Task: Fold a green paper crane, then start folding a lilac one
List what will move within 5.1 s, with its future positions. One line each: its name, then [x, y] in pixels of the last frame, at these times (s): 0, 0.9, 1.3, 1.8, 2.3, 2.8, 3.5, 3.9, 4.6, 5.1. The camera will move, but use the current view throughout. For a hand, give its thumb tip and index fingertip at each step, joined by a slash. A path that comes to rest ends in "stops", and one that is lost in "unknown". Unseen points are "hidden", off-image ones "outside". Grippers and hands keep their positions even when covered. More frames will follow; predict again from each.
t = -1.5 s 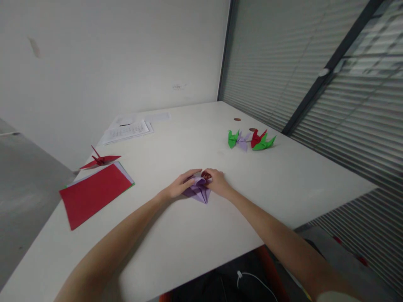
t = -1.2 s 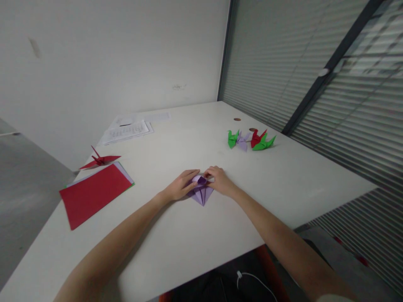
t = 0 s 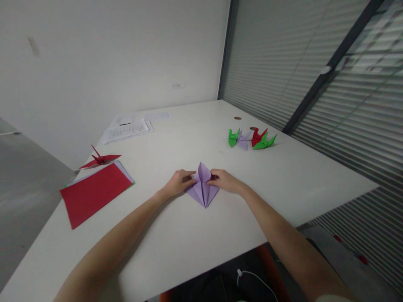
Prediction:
partly folded lilac origami paper: [203, 187] [202, 194] [205, 195] [200, 199] [199, 200] [201, 199] [206, 200] stops
left hand: [196, 180]/[197, 176] [199, 173]/[195, 183] [199, 172]/[198, 184] [200, 174]/[198, 185] [202, 176]/[199, 187] [202, 176]/[203, 183] [203, 178]/[205, 181] [204, 178]/[204, 187] [202, 173]/[203, 183] [203, 176]/[205, 182]
right hand: [207, 183]/[206, 182] [201, 173]/[202, 173] [202, 171]/[204, 172] [202, 171]/[205, 171] [202, 172]/[205, 173] [201, 174]/[204, 175] [200, 176]/[205, 178] [201, 175]/[204, 177] [201, 173]/[200, 173] [201, 172]/[201, 173]

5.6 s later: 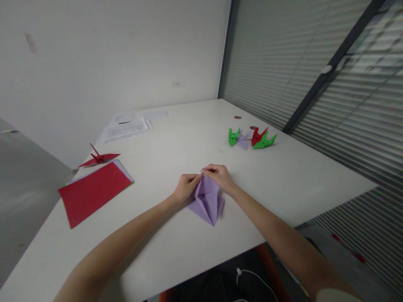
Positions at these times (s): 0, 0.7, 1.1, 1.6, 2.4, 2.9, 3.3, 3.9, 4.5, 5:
partly folded lilac origami paper: [208, 199] [209, 201] [209, 200] [208, 201] [205, 198] [197, 184] [197, 185] [203, 191] [203, 196] [198, 188]
left hand: [202, 176]/[205, 182] [203, 177]/[205, 184] [202, 176]/[203, 185] [202, 176]/[203, 185] [202, 176]/[201, 187] [189, 167]/[192, 172] [190, 167]/[192, 174] [197, 173]/[197, 181] [196, 171]/[195, 183] [188, 165]/[189, 165]

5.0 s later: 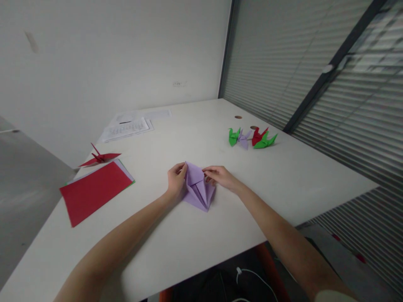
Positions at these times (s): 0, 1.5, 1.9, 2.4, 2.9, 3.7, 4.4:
partly folded lilac origami paper: [198, 187] [192, 190] [192, 191] [192, 190] [191, 191] [190, 191] [194, 192]
right hand: [203, 173]/[201, 173] [198, 183]/[191, 167] [198, 184]/[191, 167] [198, 183]/[191, 167] [197, 183]/[190, 167] [197, 184]/[190, 169] [194, 186]/[197, 184]

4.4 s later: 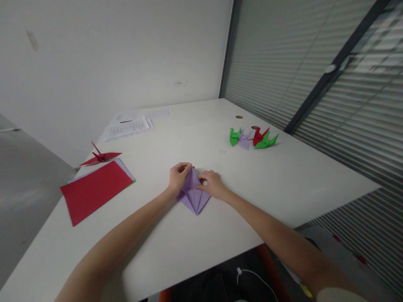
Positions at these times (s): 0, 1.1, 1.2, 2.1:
partly folded lilac origami paper: [194, 192] [204, 179] [205, 179] [203, 187]
left hand: [191, 163]/[191, 166] [207, 190]/[208, 178] stops
right hand: [194, 186]/[197, 184] [207, 174]/[206, 163] [206, 174]/[206, 164] [201, 183]/[200, 168]

